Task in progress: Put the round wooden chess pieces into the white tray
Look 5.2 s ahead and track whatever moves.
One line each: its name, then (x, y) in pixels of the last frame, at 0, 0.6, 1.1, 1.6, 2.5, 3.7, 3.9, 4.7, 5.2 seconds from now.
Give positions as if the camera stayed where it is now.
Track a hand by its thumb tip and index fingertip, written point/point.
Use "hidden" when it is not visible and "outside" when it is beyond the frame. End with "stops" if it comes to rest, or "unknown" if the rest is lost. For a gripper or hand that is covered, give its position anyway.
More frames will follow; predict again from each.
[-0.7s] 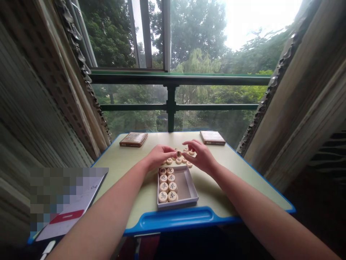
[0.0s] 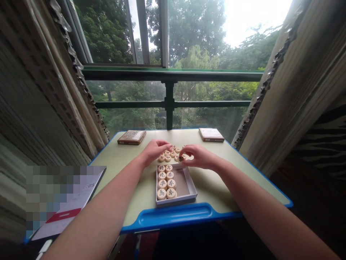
round wooden chess piece: (181, 158) (182, 170) (181, 173) (181, 171) (184, 170) (184, 167) (184, 166) (182, 168) (183, 169)
left hand: (175, 146)/(175, 148) (175, 148)/(174, 150) (175, 148)/(173, 151) (175, 147)/(172, 153) (169, 146)/(169, 151) (171, 146)/(169, 152) (171, 147)/(170, 152) (172, 149)/(169, 153) (173, 151)/(173, 152)
right hand: (183, 162)/(180, 158) (185, 172)/(182, 169) (185, 175)/(180, 169) (184, 174)/(181, 171) (185, 174)/(183, 169) (184, 173)/(181, 168) (184, 172)/(182, 167) (184, 170)/(182, 167) (186, 156)/(185, 156)

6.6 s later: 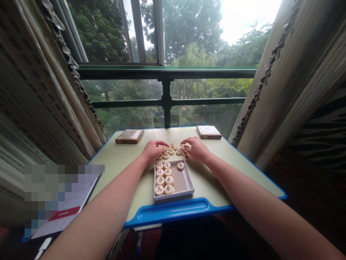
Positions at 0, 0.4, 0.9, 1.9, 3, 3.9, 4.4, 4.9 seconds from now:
round wooden chess piece: hidden hidden (178, 152) (179, 152) (181, 162) (182, 177) (181, 174) (182, 173)
left hand: (163, 148)/(168, 147) (165, 148)/(167, 147) (169, 145)/(169, 143) (175, 147)/(173, 142) (172, 146)/(170, 143) (173, 147)/(170, 143) (173, 148)/(171, 144) (175, 152)/(173, 148)
right hand: (185, 147)/(180, 145) (184, 148)/(181, 148) (181, 145)/(182, 144) (178, 152)/(180, 150) (182, 164)/(180, 160) (186, 180)/(183, 175) (184, 178)/(182, 173) (184, 176)/(184, 171)

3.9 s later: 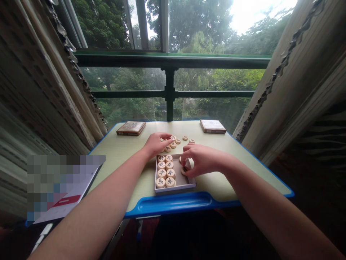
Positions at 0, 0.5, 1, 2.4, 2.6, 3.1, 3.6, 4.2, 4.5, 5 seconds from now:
left hand: (175, 140)/(173, 136) (176, 141)/(174, 137) (178, 145)/(175, 141) (181, 152)/(179, 153) (181, 152)/(180, 154) (180, 148)/(180, 150) (169, 145)/(171, 143) (166, 140)/(168, 140) (166, 140)/(168, 137) (159, 142)/(168, 142)
right hand: (188, 173)/(185, 168) (187, 172)/(185, 167) (186, 169)/(186, 164) (185, 161)/(185, 157) (184, 161)/(185, 156) (185, 150)/(186, 149) (193, 142)/(191, 141) (179, 144)/(174, 144) (177, 142)/(173, 142) (180, 140)/(177, 135)

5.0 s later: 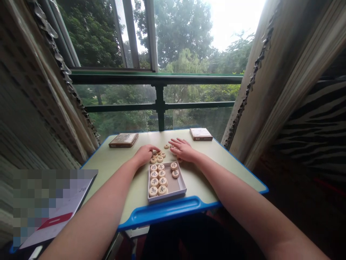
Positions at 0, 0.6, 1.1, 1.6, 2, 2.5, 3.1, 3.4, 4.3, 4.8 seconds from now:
round wooden chess piece: hidden hidden hidden hidden hidden (174, 154) (174, 154) (174, 154) (174, 153) (174, 163)
left hand: (151, 152)/(160, 151) (151, 152)/(156, 145) (158, 154)/(155, 153) (154, 151)/(158, 151) (150, 151)/(158, 149) (155, 151)/(156, 150) stops
right hand: (171, 149)/(168, 145) (170, 149)/(166, 147) (180, 149)/(178, 150) (178, 148)/(174, 148) (178, 147)/(175, 146) (179, 147)/(177, 149) (180, 148)/(177, 148) (177, 150)/(175, 149) (173, 155)/(173, 153) (175, 164)/(173, 158)

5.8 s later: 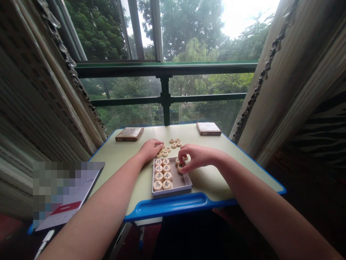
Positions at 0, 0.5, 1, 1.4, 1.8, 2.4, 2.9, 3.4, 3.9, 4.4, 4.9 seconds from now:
round wooden chess piece: hidden (161, 144) (173, 143) (174, 145) (186, 175) (184, 179) (184, 178) (182, 180) (182, 177) stops
left hand: (163, 144)/(164, 144) (165, 144)/(163, 141) (172, 144)/(171, 142) (172, 144)/(172, 142) (173, 147)/(174, 144) (172, 143)/(172, 143) (172, 144)/(172, 144) (173, 145)/(172, 145) (171, 142)/(170, 142) (170, 141)/(168, 142) (168, 141)/(168, 142)
right hand: (182, 172)/(182, 165) (178, 150)/(179, 151) (173, 148)/(173, 144) (175, 149)/(174, 145) (187, 178)/(186, 172) (187, 183)/(185, 178) (187, 182)/(185, 174) (184, 183)/(183, 179) (183, 175)/(184, 173) (181, 168)/(181, 166) (182, 182)/(185, 175)

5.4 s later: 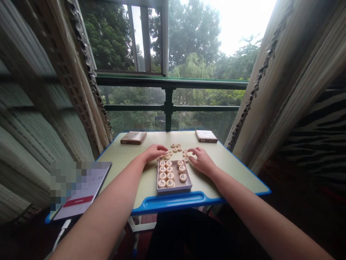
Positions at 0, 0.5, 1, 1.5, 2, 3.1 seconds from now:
right hand: (189, 155)/(187, 152) (179, 152)/(181, 146) (177, 152)/(175, 144) (184, 154)/(179, 148) (188, 150)/(188, 149) (181, 150)/(179, 148)

